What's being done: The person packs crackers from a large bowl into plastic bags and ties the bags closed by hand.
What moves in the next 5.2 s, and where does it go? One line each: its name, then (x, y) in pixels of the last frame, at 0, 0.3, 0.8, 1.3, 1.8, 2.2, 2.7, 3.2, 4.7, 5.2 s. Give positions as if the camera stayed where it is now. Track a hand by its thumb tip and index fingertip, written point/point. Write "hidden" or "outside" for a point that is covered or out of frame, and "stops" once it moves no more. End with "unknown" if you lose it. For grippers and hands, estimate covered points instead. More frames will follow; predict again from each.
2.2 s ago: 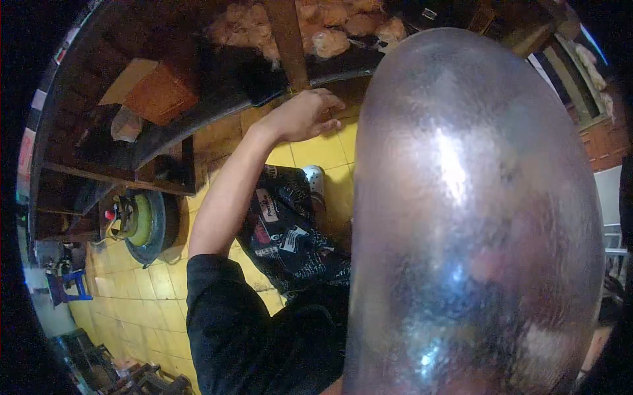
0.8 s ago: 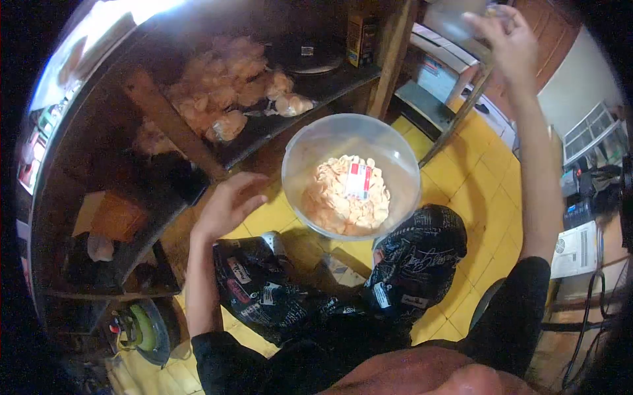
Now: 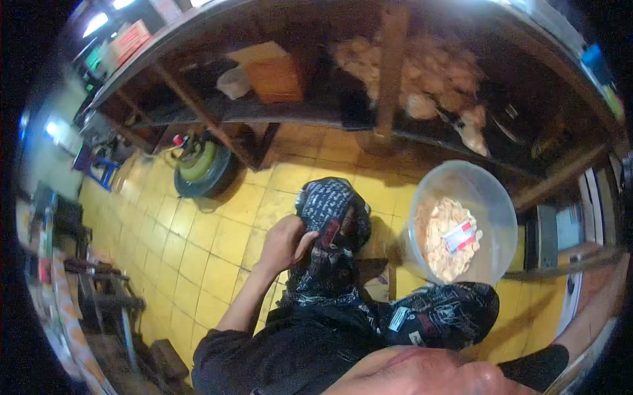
red and white labelled pack of plastic bags: (459, 236) (459, 236) (459, 236) (459, 236) (459, 236) (459, 236) (461, 234) (456, 238) (457, 217) (459, 219)
left hand: (315, 234)/(297, 235) (311, 234)/(299, 235) (308, 246)/(299, 244) (313, 225)/(301, 220) (398, 201)/(407, 193) (440, 219)/(449, 209) (444, 218)/(447, 216) (446, 221)/(450, 218) (458, 203)/(464, 195) (457, 209)/(465, 200)

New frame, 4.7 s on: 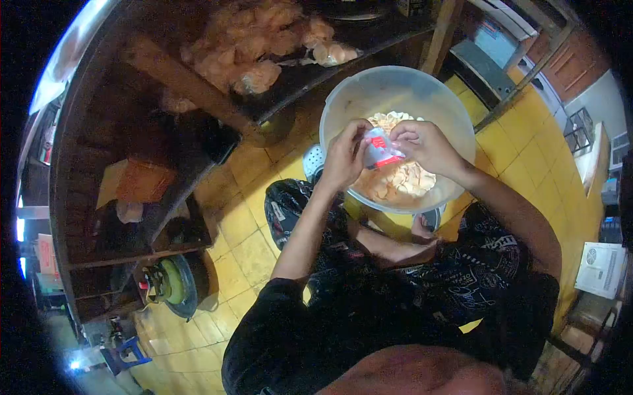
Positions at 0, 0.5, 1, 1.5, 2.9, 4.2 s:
red and white labelled pack of plastic bags: (382, 149) (386, 151) (380, 154) (384, 155) (364, 150) (361, 179)
small clear plastic bag: hidden hidden hidden hidden (411, 136) (384, 130)
left hand: (369, 139)/(368, 126) (374, 146)/(374, 129) (384, 155)/(384, 142) (378, 149)/(379, 140) (374, 139)/(367, 133) (367, 125)/(365, 126)
right hand: (393, 145)/(393, 142) (398, 138)/(396, 135) (391, 150)/(391, 148) (392, 142)/(392, 141) (423, 119)/(427, 114) (406, 130)/(412, 124)

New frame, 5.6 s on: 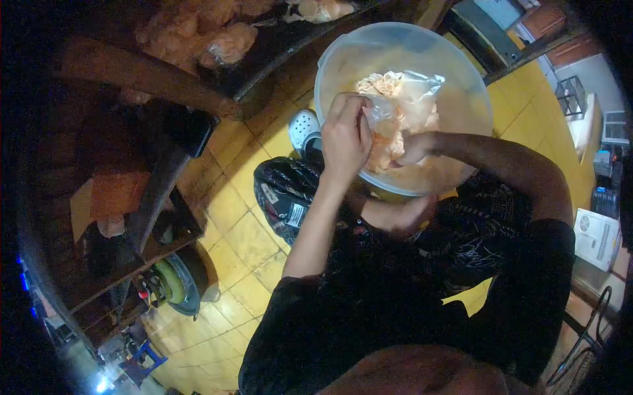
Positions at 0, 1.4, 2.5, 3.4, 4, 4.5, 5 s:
small clear plastic bag: (380, 116) (384, 111) (379, 112) (381, 121) (368, 110) (366, 109) (371, 111)
handful of crackers: hidden (397, 89) (395, 95) (390, 102) hidden hidden hidden
left hand: (356, 113)/(365, 104) (391, 115)/(383, 89) (385, 104)/(384, 90) (378, 106)/(383, 94) (376, 98)/(373, 95) (347, 98)/(355, 92) (357, 96)/(362, 89)
right hand: (394, 171)/(408, 136) (393, 98)/(393, 80) (389, 106)/(383, 90) (391, 111)/(378, 89) (376, 118)/(373, 87) (386, 150)/(384, 140) (380, 168)/(374, 162)

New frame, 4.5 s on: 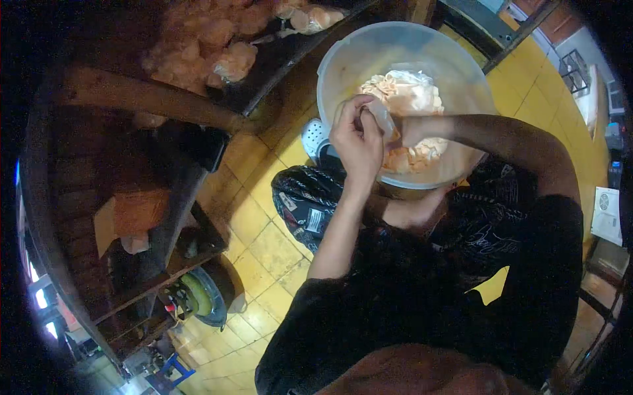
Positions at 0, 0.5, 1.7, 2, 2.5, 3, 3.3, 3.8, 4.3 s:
small clear plastic bag: (382, 120) (387, 122) (397, 129) (400, 137) (401, 123) (393, 119) (398, 138) (389, 131) (389, 135)
left hand: (362, 111)/(369, 104) (371, 108)/(376, 100) (403, 118)/(398, 101) (396, 103)/(399, 109) (394, 108)/(395, 104) (378, 106)/(382, 99) (389, 117)/(401, 110) (368, 113)/(380, 113) (368, 115)/(378, 113)
right hand: (403, 153)/(400, 142) (399, 173)/(393, 166) (406, 121)/(396, 106) (405, 123)/(394, 102) (404, 124)/(397, 109) (403, 123)/(400, 99) (398, 122)/(401, 106) (416, 177)/(417, 175) (405, 160)/(402, 154)

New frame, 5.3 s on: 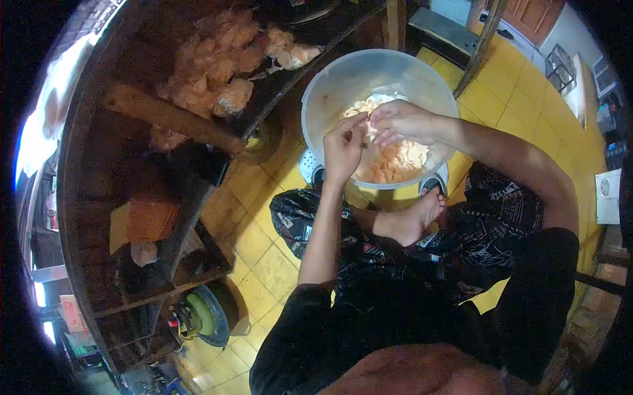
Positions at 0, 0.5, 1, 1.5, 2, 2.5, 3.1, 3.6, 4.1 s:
small clear plastic bag: (369, 146) (366, 139) (376, 145) (374, 146) (373, 144) (370, 147) (294, 134) (289, 117) (354, 166)
left hand: (365, 129)/(364, 117) (351, 126)/(350, 123) (355, 124)/(353, 121) (370, 126)/(370, 113) (370, 126)/(382, 126) (366, 131)/(407, 129) (323, 131)/(338, 143) (309, 146)/(327, 152) (336, 156)/(331, 151)
right hand: (372, 125)/(371, 127) (378, 130)/(377, 127) (376, 124)/(373, 114) (359, 121)/(357, 114) (371, 80)/(356, 83) (354, 127)/(350, 114) (362, 101)/(372, 118) (353, 155)/(336, 146) (333, 145)/(337, 137)

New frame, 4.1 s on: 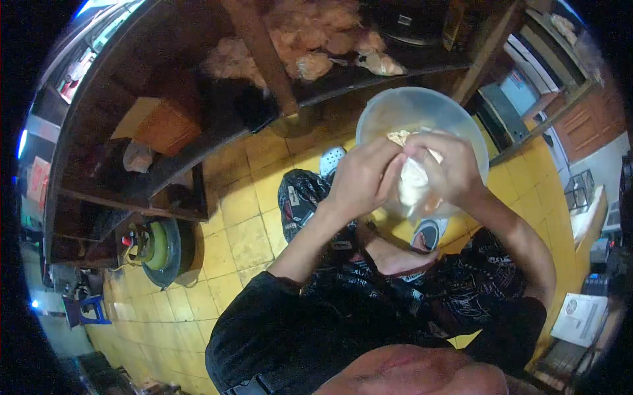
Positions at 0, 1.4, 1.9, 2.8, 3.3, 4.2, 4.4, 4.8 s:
small clear plastic bag: (413, 180) (427, 182) (406, 154) (415, 164) (411, 154) (411, 157) (409, 156) (418, 155)
left hand: (402, 164)/(399, 158) (411, 154)/(413, 143) (399, 143)/(396, 132) (410, 150)/(404, 147) (402, 136)/(400, 123) (405, 139)/(403, 126) (406, 140)/(404, 130) (412, 145)/(415, 129)
right hand: (410, 154)/(412, 150) (422, 155)/(421, 148) (409, 131)/(406, 124) (422, 152)/(421, 146) (428, 144)/(422, 129) (417, 141)/(423, 135) (418, 142)/(422, 136) (421, 136)/(421, 142)

